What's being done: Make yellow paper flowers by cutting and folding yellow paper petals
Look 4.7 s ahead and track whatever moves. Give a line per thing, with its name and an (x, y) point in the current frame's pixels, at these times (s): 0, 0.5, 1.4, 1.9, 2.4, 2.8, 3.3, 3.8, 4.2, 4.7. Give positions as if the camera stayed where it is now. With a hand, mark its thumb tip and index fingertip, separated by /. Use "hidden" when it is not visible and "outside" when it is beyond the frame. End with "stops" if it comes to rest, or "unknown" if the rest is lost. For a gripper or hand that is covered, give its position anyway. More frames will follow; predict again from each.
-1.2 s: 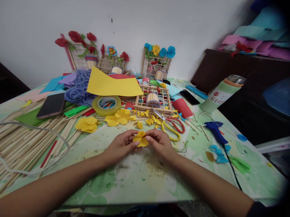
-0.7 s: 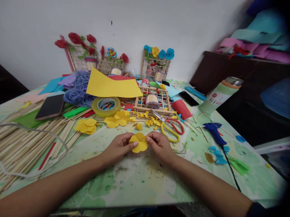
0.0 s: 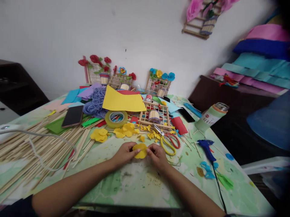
yellow paper flower: (140, 151) (127, 130) (129, 128) (126, 128) stops
red paper sheet: (129, 92) (129, 92) (129, 92) (129, 92) (123, 93) (121, 90) (122, 76) (152, 131) (143, 161) (148, 177)
left hand: (141, 150)/(137, 154) (125, 131)/(126, 129) (128, 136)/(131, 133) (137, 145)/(140, 146) (139, 146)/(140, 145) (140, 145)/(140, 142) (134, 141)/(135, 133) (138, 173)/(143, 173) (137, 182)/(138, 181) (139, 195)/(135, 196)
right hand: (148, 149)/(149, 153) (149, 147)/(150, 152) (147, 145)/(147, 148) (130, 93)/(129, 91) (128, 92)/(130, 90) (130, 89)/(131, 87) (135, 69)/(137, 73) (160, 151)/(154, 147) (154, 193)/(151, 186) (121, 150)/(123, 137)

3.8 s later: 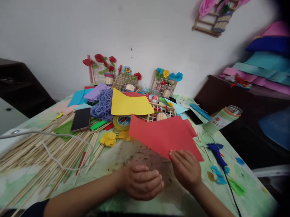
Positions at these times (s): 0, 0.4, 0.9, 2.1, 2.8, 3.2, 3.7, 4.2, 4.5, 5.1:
red paper sheet: (164, 136) (154, 167) (160, 183) (154, 172) (150, 189) (154, 196) (147, 168) stops
left hand: (153, 183)/(159, 183) (151, 189)/(151, 188) (153, 203)/(149, 204) (129, 194)/(134, 183) (140, 215)/(151, 210) (131, 203)/(139, 200) (132, 199)/(133, 190) (131, 179)/(125, 168) (128, 187)/(120, 165) (131, 198)/(137, 179)
right hand: (174, 159)/(168, 155) (170, 202)/(165, 194) (132, 155)/(132, 141) (193, 206)/(183, 199) outside outside/(191, 216) (171, 181)/(175, 187) (167, 173)/(170, 179) (165, 177)/(170, 183) (164, 180)/(168, 177)

